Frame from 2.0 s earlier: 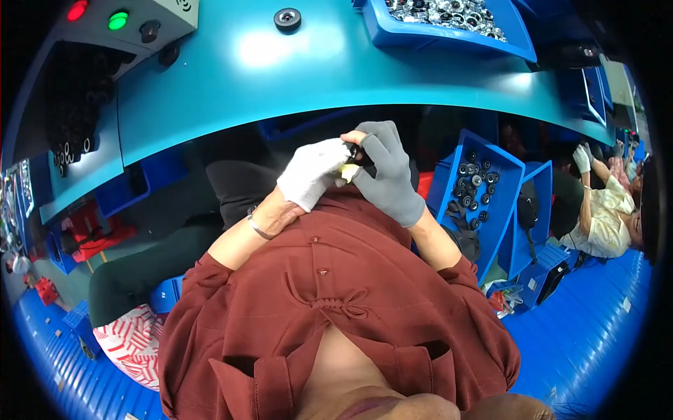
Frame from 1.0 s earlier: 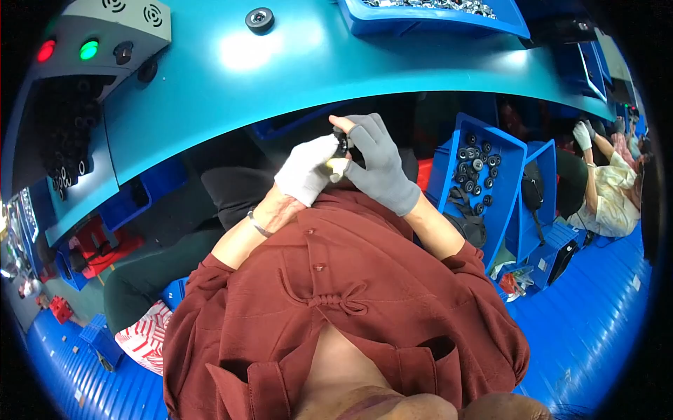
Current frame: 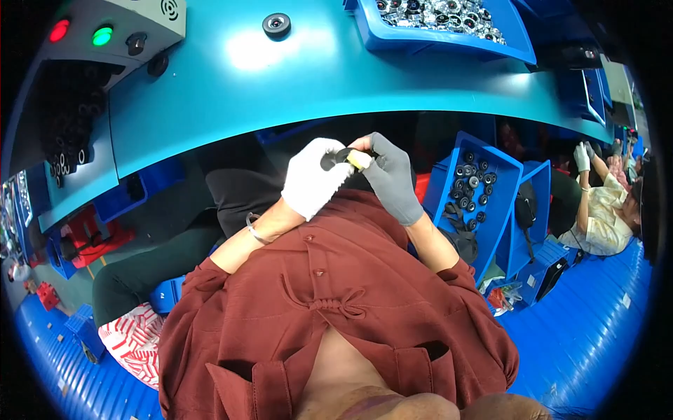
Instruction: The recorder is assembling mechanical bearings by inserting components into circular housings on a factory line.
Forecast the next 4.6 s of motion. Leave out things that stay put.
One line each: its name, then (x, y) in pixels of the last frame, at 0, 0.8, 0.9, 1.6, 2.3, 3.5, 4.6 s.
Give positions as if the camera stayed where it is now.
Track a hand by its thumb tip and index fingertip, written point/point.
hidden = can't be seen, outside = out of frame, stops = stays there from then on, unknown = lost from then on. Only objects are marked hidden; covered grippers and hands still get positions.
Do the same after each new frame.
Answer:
left hand: (347, 166)/(341, 151) (342, 162)/(348, 140) (330, 154)/(348, 134) (346, 168)/(352, 144) (307, 158)/(321, 139) (129, 14)/(132, 10) (99, 62)/(98, 52)
right hand: (356, 155)/(353, 153) (358, 162)/(345, 148) (354, 168)/(343, 143) (343, 181)/(346, 150) (457, 171)/(462, 153) (261, 138)/(231, 126) outside

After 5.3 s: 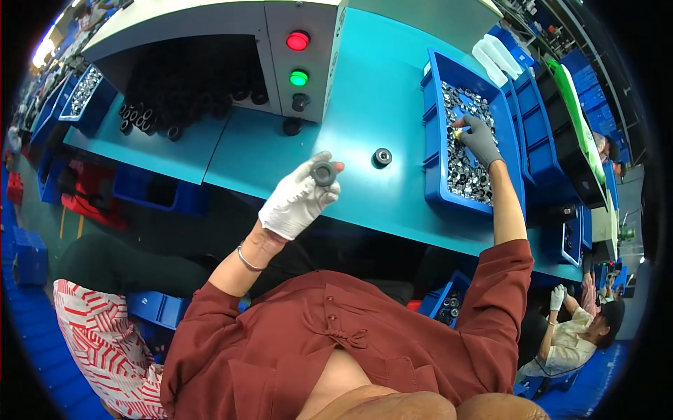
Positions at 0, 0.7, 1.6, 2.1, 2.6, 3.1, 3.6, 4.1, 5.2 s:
black rubber ring housing: (324, 173) (362, 197) (368, 210) (365, 213) (361, 218) (359, 224) (358, 224) (357, 228) (355, 211)
shiny metal bearing insert: hidden (442, 192) (378, 213) (369, 215) (380, 224) (378, 229) (375, 233) (377, 236) (402, 221)
left hand: (310, 180)/(328, 153) (358, 204)/(366, 178) (371, 228)/(364, 197) (376, 228)/(365, 204) (373, 235)/(360, 210) (365, 241)/(358, 213) (360, 242)/(359, 211) (355, 246)/(360, 212) (345, 219)/(362, 198)
right hand: (459, 133)/(459, 128) (440, 198)/(440, 179) (388, 216)/(373, 201) (372, 228)/(363, 210) (383, 230)/(371, 219) (390, 231)/(372, 220) (384, 234)/(369, 223) (384, 241)/(370, 228) (415, 229)/(400, 212)

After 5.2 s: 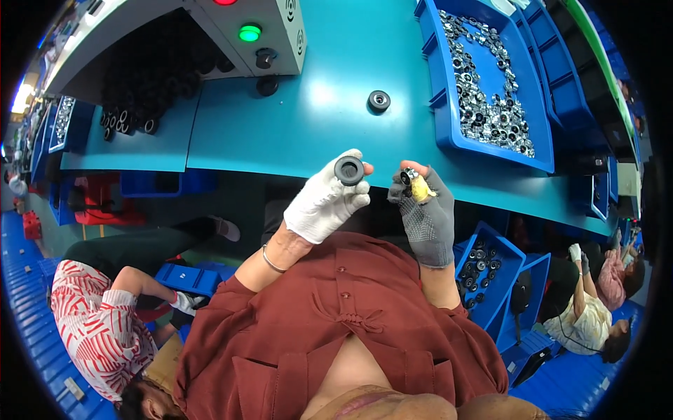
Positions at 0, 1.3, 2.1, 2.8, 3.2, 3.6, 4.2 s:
black rubber ring housing: (349, 170) (359, 174) (376, 165) (378, 166) (375, 165) (380, 168) (386, 154)
shiny metal bearing insert: (408, 175) (404, 172) (379, 173) (379, 172) (375, 170) (381, 172) (388, 157)
left hand: (336, 184)/(358, 153) (351, 184)/(366, 157) (363, 165)/(376, 163) (377, 175)/(376, 157) (370, 170)/(375, 161) (363, 163)/(373, 161) (369, 158)/(379, 156)
right hand: (424, 184)/(405, 164) (417, 181)/(401, 162) (392, 187)/(391, 161) (388, 180)/(386, 162) (385, 176)/(383, 159) (384, 182)/(385, 157) (392, 175)/(394, 146)

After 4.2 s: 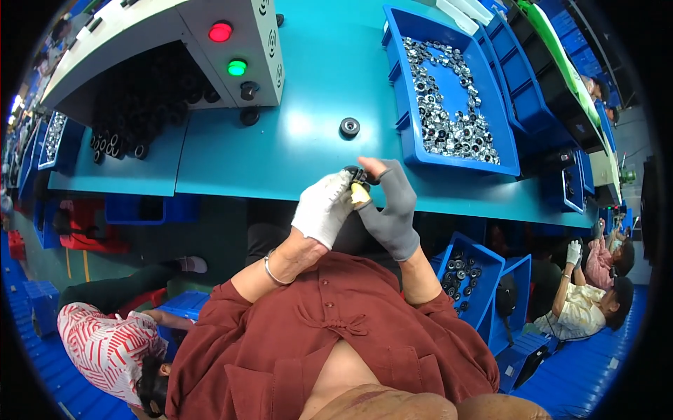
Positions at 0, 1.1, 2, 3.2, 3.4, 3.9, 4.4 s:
black rubber ring housing: (356, 175) (345, 174) (350, 206) stops
shiny metal bearing insert: (359, 177) (342, 178) (351, 213) (352, 209) hidden hidden hidden
left hand: (341, 181)/(351, 178) (340, 179)/(339, 169) (353, 215)/(352, 194) (354, 208)/(353, 195) (352, 212)/(351, 199) (353, 218)/(352, 202) (350, 211)/(347, 193)
right hand: (362, 193)/(362, 167) (358, 196)/(363, 160) (359, 217)/(359, 198) (369, 216)/(364, 196) (369, 218)/(364, 201) (372, 209)/(362, 200) (370, 209)/(360, 197)

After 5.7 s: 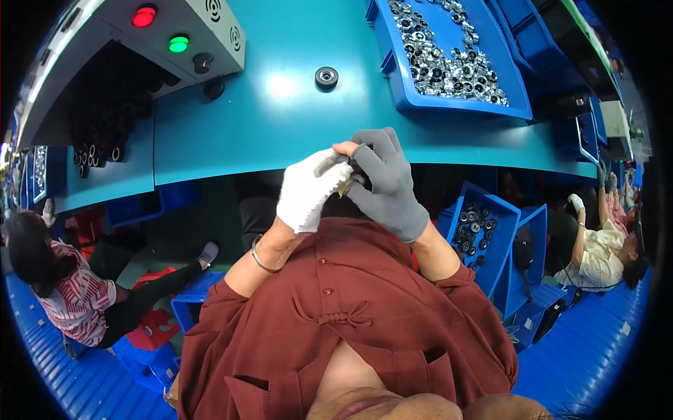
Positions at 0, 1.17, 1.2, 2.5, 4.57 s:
black rubber ring housing: (355, 166) (352, 156) (352, 155) (335, 175) (349, 147)
shiny metal bearing insert: hidden (351, 162) (350, 161) hidden (348, 147)
left hand: (346, 170)/(345, 157) (335, 156)/(360, 149) (335, 157)/(358, 149) (346, 186)/(326, 141) (352, 162)/(340, 125)
right hand: (354, 177)/(348, 151) (365, 167)/(346, 138) (366, 167)/(344, 140) (347, 165)/(342, 162) (351, 154)/(337, 139)

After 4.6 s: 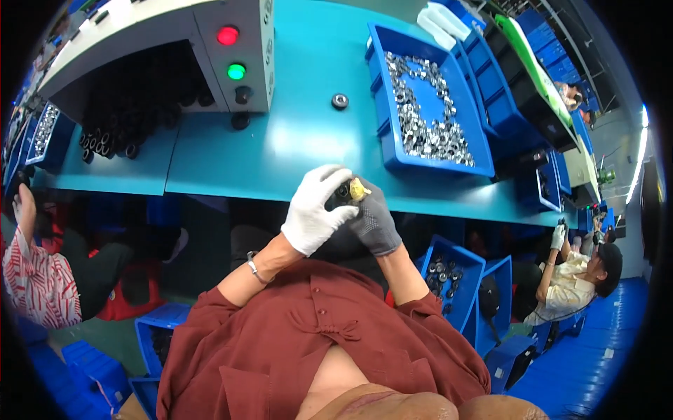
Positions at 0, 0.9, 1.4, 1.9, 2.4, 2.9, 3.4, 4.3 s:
black rubber ring housing: (345, 191) (359, 242) (356, 244) (353, 241) (351, 241) (346, 239) (347, 243) (468, 216)
left hand: (344, 205)/(341, 172) (349, 241)/(353, 233) (347, 239)/(349, 243) (345, 232)/(352, 237) (348, 238)/(348, 234) (347, 246)/(345, 238) (342, 240)/(345, 235) (221, 151)/(218, 138)
right hand: (346, 197)/(336, 184) (353, 249)/(354, 227) (348, 249)/(354, 230) (351, 247)/(355, 228) (364, 241)/(355, 234) (357, 235)/(354, 237) (356, 243)/(350, 231) (469, 217)/(465, 204)

